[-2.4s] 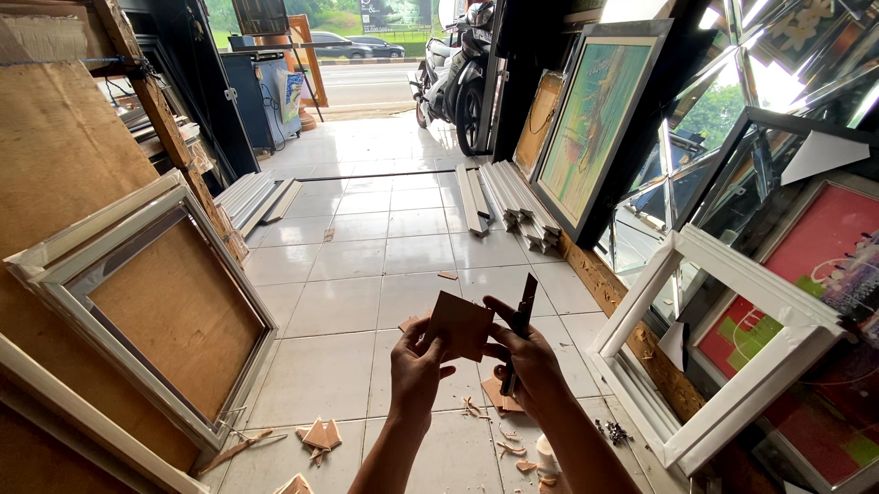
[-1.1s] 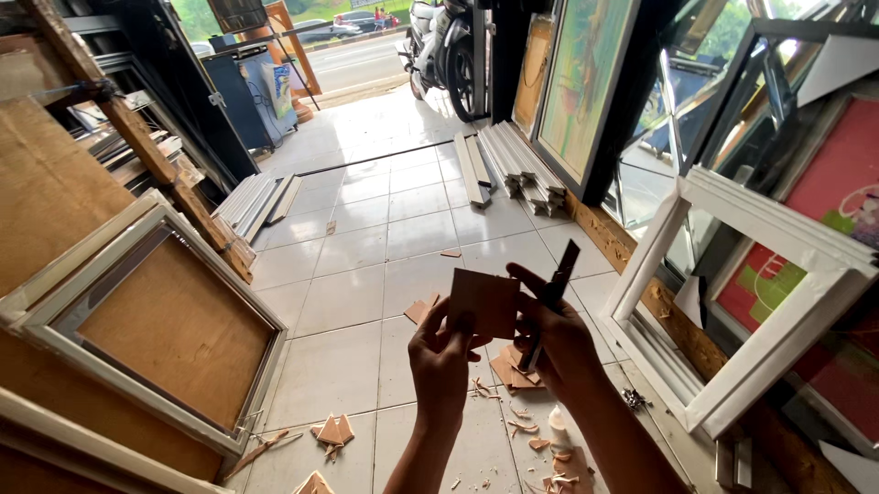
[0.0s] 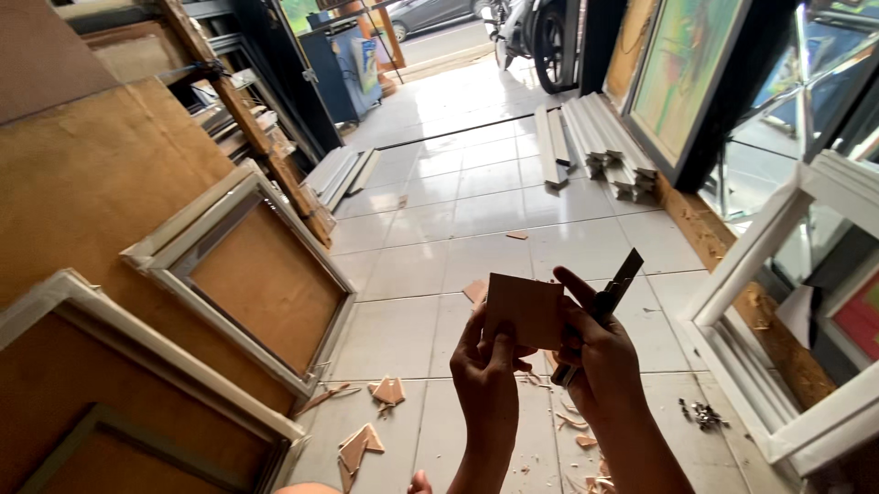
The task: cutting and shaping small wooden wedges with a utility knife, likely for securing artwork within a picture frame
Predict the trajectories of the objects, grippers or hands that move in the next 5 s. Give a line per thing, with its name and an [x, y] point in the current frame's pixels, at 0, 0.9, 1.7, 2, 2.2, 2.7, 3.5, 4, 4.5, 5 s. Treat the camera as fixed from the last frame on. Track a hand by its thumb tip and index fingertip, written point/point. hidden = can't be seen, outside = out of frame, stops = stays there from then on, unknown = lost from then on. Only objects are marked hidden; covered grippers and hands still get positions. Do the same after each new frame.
black utility knife: [599, 313] [606, 318] [648, 304] [663, 295] [666, 306] [540, 377] [490, 364] [543, 453] [528, 434] [489, 404]
small plywood piece: [523, 312] [526, 320] [571, 299] [585, 290] [597, 297] [493, 389] [445, 368] [482, 412] [492, 419] [484, 407]
left hand: [507, 328]/[499, 298] [513, 335]/[504, 310] [559, 311]/[547, 288] [572, 303]/[560, 284] [586, 307]/[575, 289] [476, 397]/[479, 384] [428, 369]/[430, 375] [462, 414]/[462, 407] [474, 441]/[478, 426] [479, 431]/[477, 427]
right hand: [561, 303]/[556, 271] [565, 308]/[560, 279] [609, 290]/[610, 267] [625, 279]/[624, 260] [634, 293]/[628, 274] [518, 382]/[511, 374] [470, 360]/[472, 357] [535, 431]/[527, 449] [518, 422]/[519, 442] [475, 405]/[492, 419]

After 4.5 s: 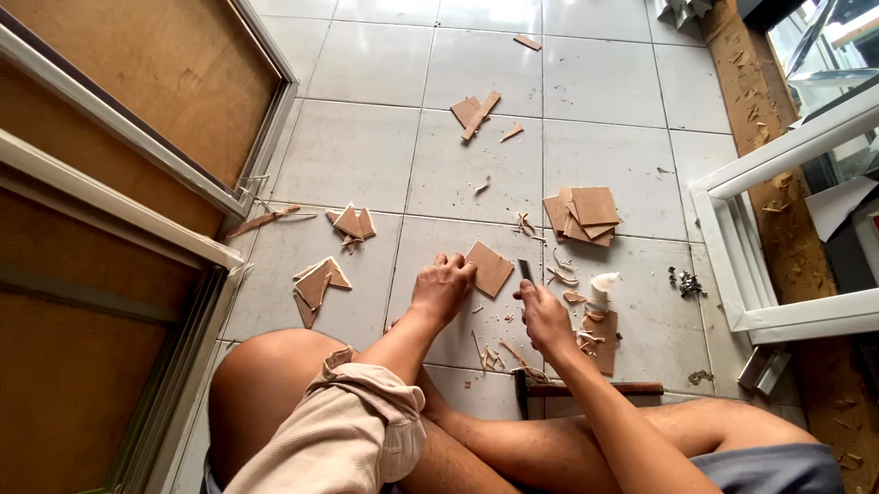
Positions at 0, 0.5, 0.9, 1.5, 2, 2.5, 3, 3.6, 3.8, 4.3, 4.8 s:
black utility knife: [532, 291] [491, 255] [488, 253] [493, 273] [518, 329] [527, 304] [494, 245] [488, 245] [490, 250] [515, 303] [561, 273]
small plywood piece: [488, 269] [477, 254] [476, 253] [486, 261] [489, 263] [484, 261] [483, 255] [481, 246] [486, 248] [492, 258] [506, 258]
left hand: [465, 289]/[470, 274] [468, 278]/[467, 275] [473, 281]/[470, 273] [475, 277]/[466, 265] [481, 275]/[467, 267] [466, 245]/[470, 246] [472, 276]/[472, 266] [477, 277]/[476, 255] [481, 273]/[470, 260] [485, 276]/[468, 268] [497, 244]/[498, 242]
right hand: [525, 279]/[518, 297] [478, 256]/[490, 270] [478, 256]/[493, 267] [483, 275]/[496, 291] [510, 333]/[521, 354] [512, 305]/[515, 325] [479, 250]/[494, 263] [478, 254]/[492, 264] [480, 256]/[493, 269] [511, 304]/[523, 322] [525, 277]/[549, 261]

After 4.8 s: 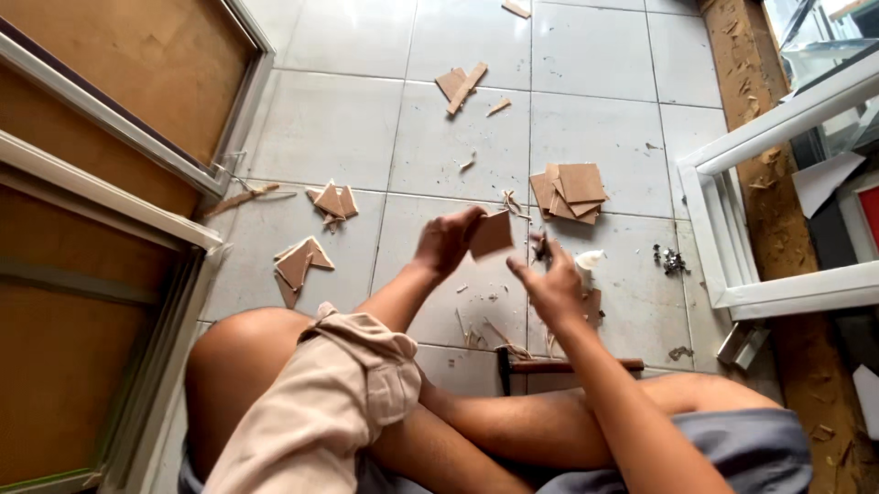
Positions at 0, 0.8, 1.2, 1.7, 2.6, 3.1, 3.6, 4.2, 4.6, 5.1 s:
black utility knife: [545, 251] [547, 256] [546, 255] [499, 271] [521, 277] [505, 274] [493, 293] [488, 294] stops
small plywood piece: [490, 236] [476, 254] [463, 236] [471, 247] [469, 260] [459, 257] [459, 267] stops
triangular plywood piece: hidden [515, 262] [520, 286] hidden hidden hidden [514, 275] stops
left hand: [481, 222]/[482, 219] [478, 253]/[476, 243] [454, 240]/[455, 225] [465, 254]/[465, 255] [468, 272]/[468, 259] [461, 251]/[471, 275] [458, 261]/[459, 275] stops
right hand: [509, 255]/[533, 239] [521, 254]/[526, 264] [524, 262]/[533, 257] [494, 275]/[503, 282] [504, 263]/[494, 274] [478, 271]/[491, 296] [494, 294]/[505, 313] [491, 291]/[505, 319] [486, 289]/[498, 321] [485, 288]/[495, 319]

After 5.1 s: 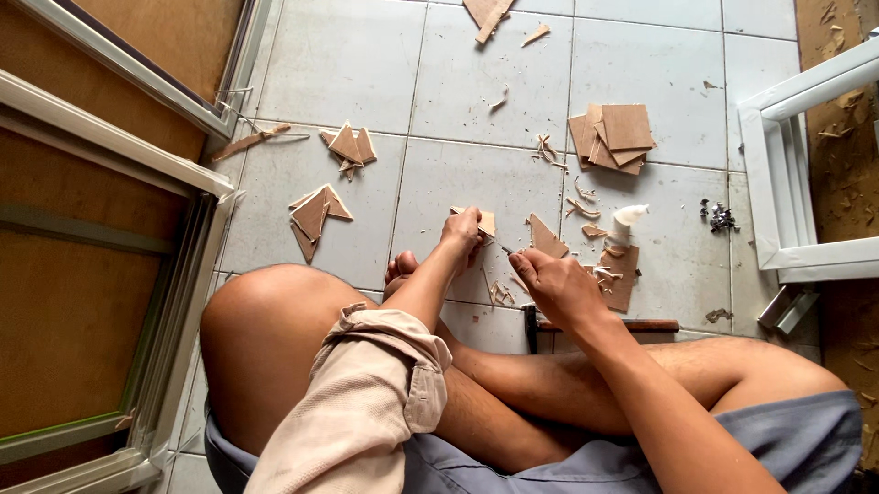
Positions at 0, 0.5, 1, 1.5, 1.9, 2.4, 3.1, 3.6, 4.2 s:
black utility knife: [510, 252] [511, 252] [508, 252] [505, 237] [503, 245] [504, 238] [510, 219] [550, 231] [530, 237]
small plywood piece: [481, 221] [482, 222] [481, 223] [480, 222] [481, 225] [482, 223] [487, 225] [501, 226] [493, 222]
left hand: [480, 216]/[485, 232] [482, 216]/[486, 233] [481, 218]/[485, 235] [480, 217]/[485, 233] [479, 220]/[484, 234] [482, 220]/[482, 232] [484, 219]/[483, 229] [508, 225]/[487, 242] [524, 210]/[512, 242]
right hand: [515, 247]/[523, 280] [515, 247]/[528, 282] [509, 251]/[520, 281] [511, 228]/[516, 264] [508, 246]/[512, 269] [509, 237]/[512, 261] [509, 223]/[512, 246] [527, 231]/[525, 241] [509, 218]/[513, 244]

